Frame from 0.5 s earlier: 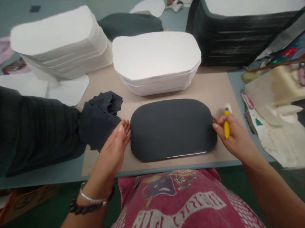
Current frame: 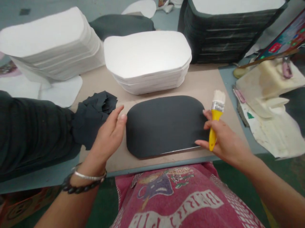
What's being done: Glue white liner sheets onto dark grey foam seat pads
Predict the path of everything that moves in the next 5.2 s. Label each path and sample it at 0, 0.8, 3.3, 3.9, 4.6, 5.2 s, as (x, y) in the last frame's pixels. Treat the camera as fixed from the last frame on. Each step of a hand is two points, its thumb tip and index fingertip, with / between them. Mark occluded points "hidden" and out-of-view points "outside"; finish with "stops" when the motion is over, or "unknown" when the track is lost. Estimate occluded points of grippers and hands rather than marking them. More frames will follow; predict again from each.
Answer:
yellow-handled glue brush: (216, 118) (191, 127) hidden (97, 18) outside (191, 21)
left hand: (128, 115)/(126, 106) (173, 98)/(174, 92) (164, 91)/(163, 73) (164, 88)/(162, 72) (166, 89)/(163, 73) (163, 82)/(161, 74)
right hand: (197, 140)/(203, 131) (186, 149)/(186, 140) unknown

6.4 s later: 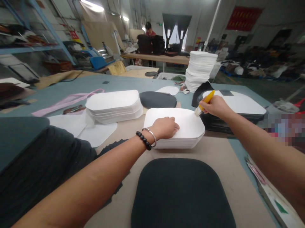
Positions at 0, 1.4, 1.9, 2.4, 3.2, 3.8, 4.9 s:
yellow-handled glue brush: (204, 103) (192, 121) (213, 134) (256, 161) (247, 198) (240, 193) (243, 190)
white liner sheet: (175, 123) (146, 101) (178, 87) (182, 136) (187, 203) (184, 200) (189, 198)
left hand: (177, 130)/(178, 131) (124, 73)/(128, 68) (130, 24)/(160, 24) unknown
right hand: (199, 103)/(202, 101) (186, 133)/(187, 129) (183, 137)/(183, 132) (236, 157)/(242, 154) (230, 204)/(236, 201) (225, 199)/(230, 198) (228, 201)/(236, 197)

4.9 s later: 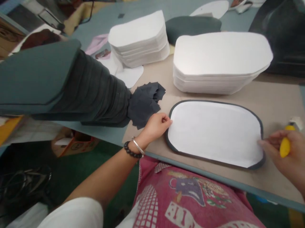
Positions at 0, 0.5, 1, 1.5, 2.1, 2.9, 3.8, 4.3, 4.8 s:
yellow-handled glue brush: (289, 136) (289, 138) (288, 134) (282, 137) (279, 138) (247, 119) hidden hidden (232, 129)
white liner sheet: (214, 132) (214, 137) (223, 137) (222, 127) (220, 122) (220, 121) (191, 125) stops
left hand: (165, 112)/(162, 111) (173, 117)/(169, 117) (174, 122)/(169, 125) (173, 120)/(168, 124) (172, 118)/(166, 119) (215, 134)/(218, 115) (214, 136)/(210, 124) (142, 112)/(142, 111) (158, 107)/(154, 105)
right hand: (259, 142)/(272, 141) (262, 141)/(272, 138) (261, 139)/(271, 129) (259, 140)/(263, 140) (256, 139)/(260, 140) (227, 127)/(228, 124) unknown

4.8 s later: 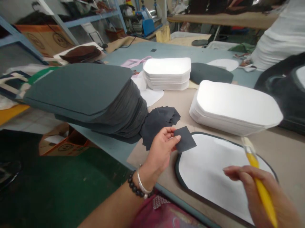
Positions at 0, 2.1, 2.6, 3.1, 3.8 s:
yellow-handled glue brush: (257, 179) hidden (176, 107) (247, 103) outside
small dark fabric patch: (184, 139) (238, 156) hidden hidden hidden
dark grey foam seat pad: (79, 87) (74, 81) (63, 91) (175, 129) (242, 179)
left hand: (181, 136)/(175, 131) (100, 102)/(102, 107) (121, 114)/(123, 117) (127, 125)/(138, 122) (195, 161)/(190, 158)

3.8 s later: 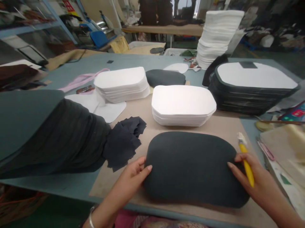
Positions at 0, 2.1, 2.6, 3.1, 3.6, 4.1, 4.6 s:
yellow-handled glue brush: (245, 158) outside (286, 140) (213, 107) (162, 84) (169, 69) (211, 72)
right hand: (231, 166)/(236, 164) outside unknown

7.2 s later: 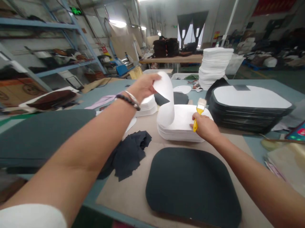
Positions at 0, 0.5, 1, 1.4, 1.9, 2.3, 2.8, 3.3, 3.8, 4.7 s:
yellow-handled glue brush: (199, 114) (199, 116) (247, 137) (262, 196) (252, 188) (248, 187) (248, 187) (253, 188) (247, 181) (245, 183)
white liner sheet: (168, 101) (168, 74) (178, 112) (192, 189) (192, 185) (190, 184) (190, 182) (195, 184) (190, 178) (187, 181)
left hand: (163, 79)/(166, 76) (140, 43)/(153, 32) (140, 102)/(139, 105) (153, 172)/(147, 179) (155, 167)/(151, 176) (156, 168)/(152, 176) (157, 168)/(153, 176) (158, 169)/(153, 175) (158, 170)/(153, 175) (156, 168)/(149, 172)
right hand: (192, 124)/(193, 120) (187, 117)/(191, 118) (230, 136)/(240, 132) (238, 198)/(245, 196) (234, 191)/(239, 192) (232, 189)/(237, 191) (231, 190)/(238, 193) (235, 192)/(245, 191) (233, 191)/(239, 188) (231, 188)/(232, 188)

